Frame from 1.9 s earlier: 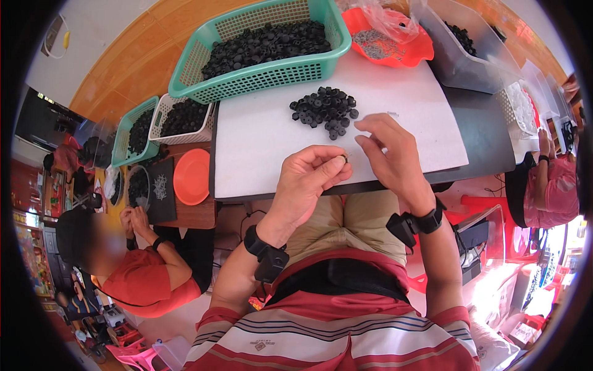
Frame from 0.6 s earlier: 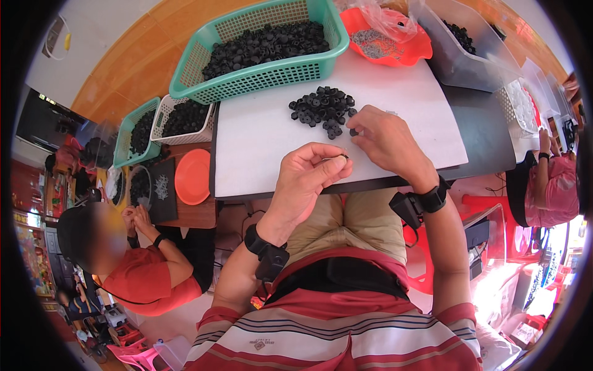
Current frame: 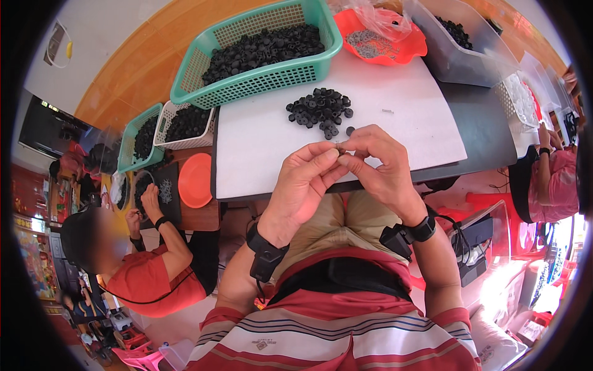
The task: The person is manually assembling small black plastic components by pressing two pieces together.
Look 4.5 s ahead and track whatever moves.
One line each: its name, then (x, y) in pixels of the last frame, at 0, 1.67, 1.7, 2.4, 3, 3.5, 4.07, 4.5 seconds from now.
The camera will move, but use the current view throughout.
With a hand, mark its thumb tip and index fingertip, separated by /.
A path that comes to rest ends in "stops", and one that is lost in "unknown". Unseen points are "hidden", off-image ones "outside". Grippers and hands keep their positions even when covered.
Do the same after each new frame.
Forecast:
small black plastic cap: (341, 150) (389, 145) (389, 145) (391, 147) (383, 153) (367, 159) (360, 161) (364, 165)
small black plastic cap: hidden hidden hidden (357, 143) (355, 150) (349, 153) (355, 159) (359, 162)
left hand: (326, 153)/(333, 148) (350, 138)/(350, 127) (350, 138)/(351, 126) (358, 153)/(359, 139) (350, 151)/(356, 137) (337, 152)/(347, 142) (343, 158)/(353, 147) (350, 161)/(358, 151)
right hand: (346, 160)/(343, 146) (387, 151)/(391, 140) (388, 151)/(391, 140) (391, 153)/(391, 142) (383, 159)/(384, 148) (367, 166)/(371, 152) (362, 169)/(365, 154) (364, 173)/(368, 161)

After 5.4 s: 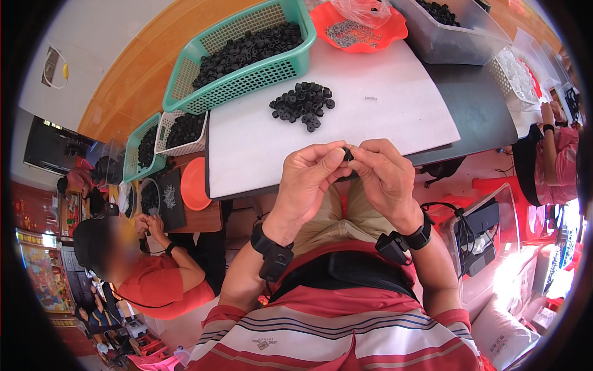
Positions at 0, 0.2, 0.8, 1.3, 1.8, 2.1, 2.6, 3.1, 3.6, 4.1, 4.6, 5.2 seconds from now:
small black plastic cap: (349, 155) (350, 157) (352, 161) (352, 158) (348, 169) hidden hidden hidden hidden hidden hidden hidden
small black plastic cap: (346, 153) (347, 155) (350, 160) (349, 157) (345, 169) hidden hidden hidden hidden hidden hidden hidden
small metal pin: hidden hidden hidden hidden hidden hidden hidden hidden hidden hidden (394, 98) (375, 128)
left hand: (335, 153)/(344, 144) (336, 153)/(345, 145) (340, 158)/(348, 151) (343, 158)/(350, 151) (336, 164)/(337, 151) (327, 169)/(331, 156) (298, 164)/(301, 155) (296, 165)/(298, 157) (314, 170)/(317, 162) (341, 164)/(343, 156) (325, 150)/(321, 142) (315, 137)/(309, 126)
right hand: (355, 161)/(355, 149) (356, 163)/(356, 151) (355, 164)/(356, 155) (353, 164)/(356, 153) (339, 179)/(336, 159) (328, 180)/(326, 165) (269, 55)/(267, 37) (379, 77)/(379, 69) (380, 99)/(376, 96) (390, 96)/(386, 89) (396, 102)/(395, 98) (379, 131)/(377, 125)

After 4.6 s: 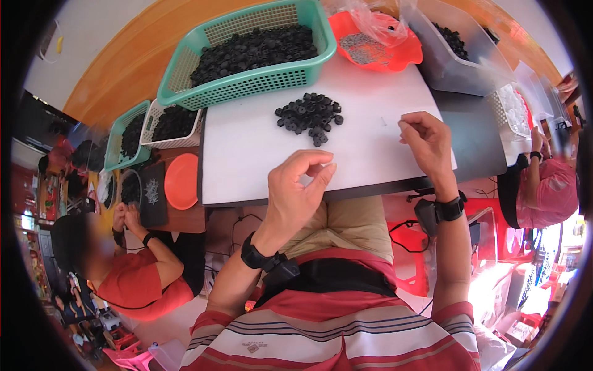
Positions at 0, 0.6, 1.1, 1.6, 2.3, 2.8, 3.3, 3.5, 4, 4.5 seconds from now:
small black plastic cap: hidden hidden hidden (338, 167) (344, 180) (345, 178) (346, 177) (344, 173) (344, 167) (349, 161)
small metal pin: (400, 122) (380, 149) (373, 154) (349, 165) hidden hidden (348, 174) (349, 175) (346, 167) (343, 159)
left hand: (331, 168)/(327, 158) (318, 151)/(314, 139) (319, 154)/(317, 147) (338, 174)/(333, 152) (345, 186)/(339, 164) (344, 189)/(338, 173) (338, 177)/(338, 162) (334, 172)/(339, 160) (333, 165)/(339, 157) (333, 160)/(334, 152)
right hand: (402, 126)/(401, 121) (383, 152)/(382, 146) (375, 159)/(374, 153) (353, 168)/(350, 159) (353, 177)/(348, 169) (351, 194)/(343, 180) (344, 187)/(341, 167) (343, 184)/(343, 166) (345, 174)/(348, 162) (350, 167)/(354, 155)

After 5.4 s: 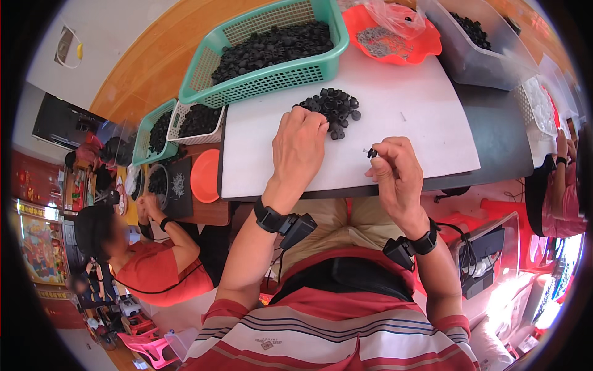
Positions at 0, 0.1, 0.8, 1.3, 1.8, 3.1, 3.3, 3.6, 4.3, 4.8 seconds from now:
small black plastic cap: (372, 153) (373, 153) (373, 153) (373, 152) (362, 154) (351, 155) (351, 156) (351, 156) (357, 159) (360, 162)
small black plastic cap: hidden hidden (331, 144) (335, 146) (334, 147) (346, 153) (346, 153) (348, 154) (353, 157) (357, 160)
left hand: (323, 127)/(321, 123) (323, 131)/(320, 127) (333, 152)/(331, 138) (325, 146)/(331, 136) (322, 148)/(327, 139) (332, 154)/(345, 148) (334, 155)/(346, 147) (337, 155)/(347, 148) (343, 161)/(351, 153) (348, 161)/(355, 155)
right hand: (373, 159)/(375, 149) (373, 158)/(375, 149) (375, 159)/(376, 150) (374, 159)/(375, 149) (362, 161)/(365, 148) (350, 164)/(355, 151) (352, 164)/(355, 151) (354, 164)/(356, 151) (360, 166)/(360, 152) (359, 167)/(364, 157)

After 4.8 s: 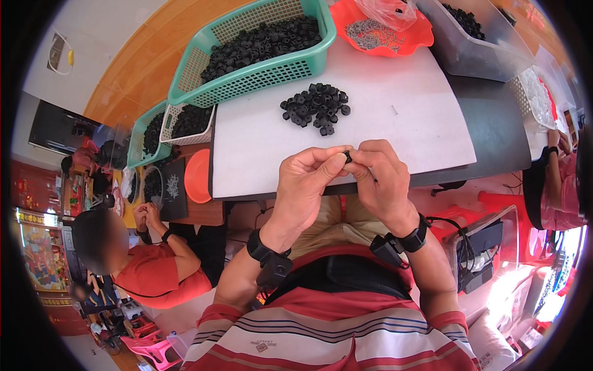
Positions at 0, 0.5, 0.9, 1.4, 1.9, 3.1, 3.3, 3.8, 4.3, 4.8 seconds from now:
small black plastic cap: hidden hidden hidden hidden hidden (348, 151) (351, 153) (377, 140) (383, 142) (370, 159)
small black plastic cap: hidden hidden hidden hidden hidden (344, 150) (346, 151) (352, 144) (360, 132) (360, 132)
left hand: (337, 157)/(344, 151) (338, 159)/(347, 151) (343, 169)/(345, 159) (337, 159)/(334, 152) (271, 74)/(264, 68) (333, 151)/(339, 143) (334, 153)/(342, 145) (350, 150)/(351, 138) (352, 150)/(357, 141) (360, 154)/(363, 152)
right hand: (349, 163)/(354, 153) (348, 165)/(351, 147) (348, 173)/(348, 158) (342, 175)/(344, 153) (366, 134)/(368, 121) (346, 157)/(342, 141) (345, 162)/(347, 146) (371, 150)/(380, 136) (378, 151)/(385, 136) (367, 169)/(372, 150)

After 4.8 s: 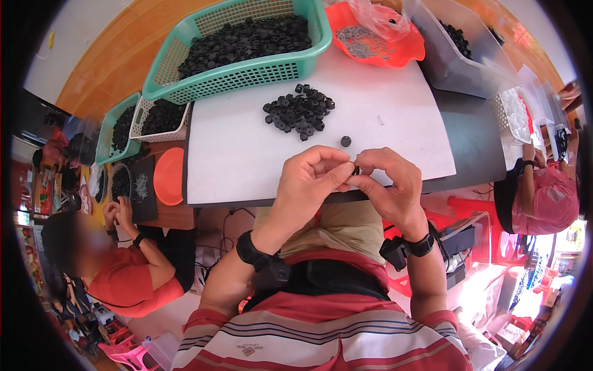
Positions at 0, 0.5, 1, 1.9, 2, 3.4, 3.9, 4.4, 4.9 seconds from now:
small black plastic cap: (357, 170) (353, 170) (349, 166) (347, 168) (350, 172) (362, 174) (357, 170) (360, 167) (369, 164)
right hand: (353, 179)/(360, 161) (385, 133)/(388, 121) (386, 126)/(388, 117) (363, 171)/(371, 162) (363, 172)/(371, 164) (359, 185)/(363, 161) (355, 182)/(358, 160) (357, 174)/(367, 163) (366, 169)/(376, 158)

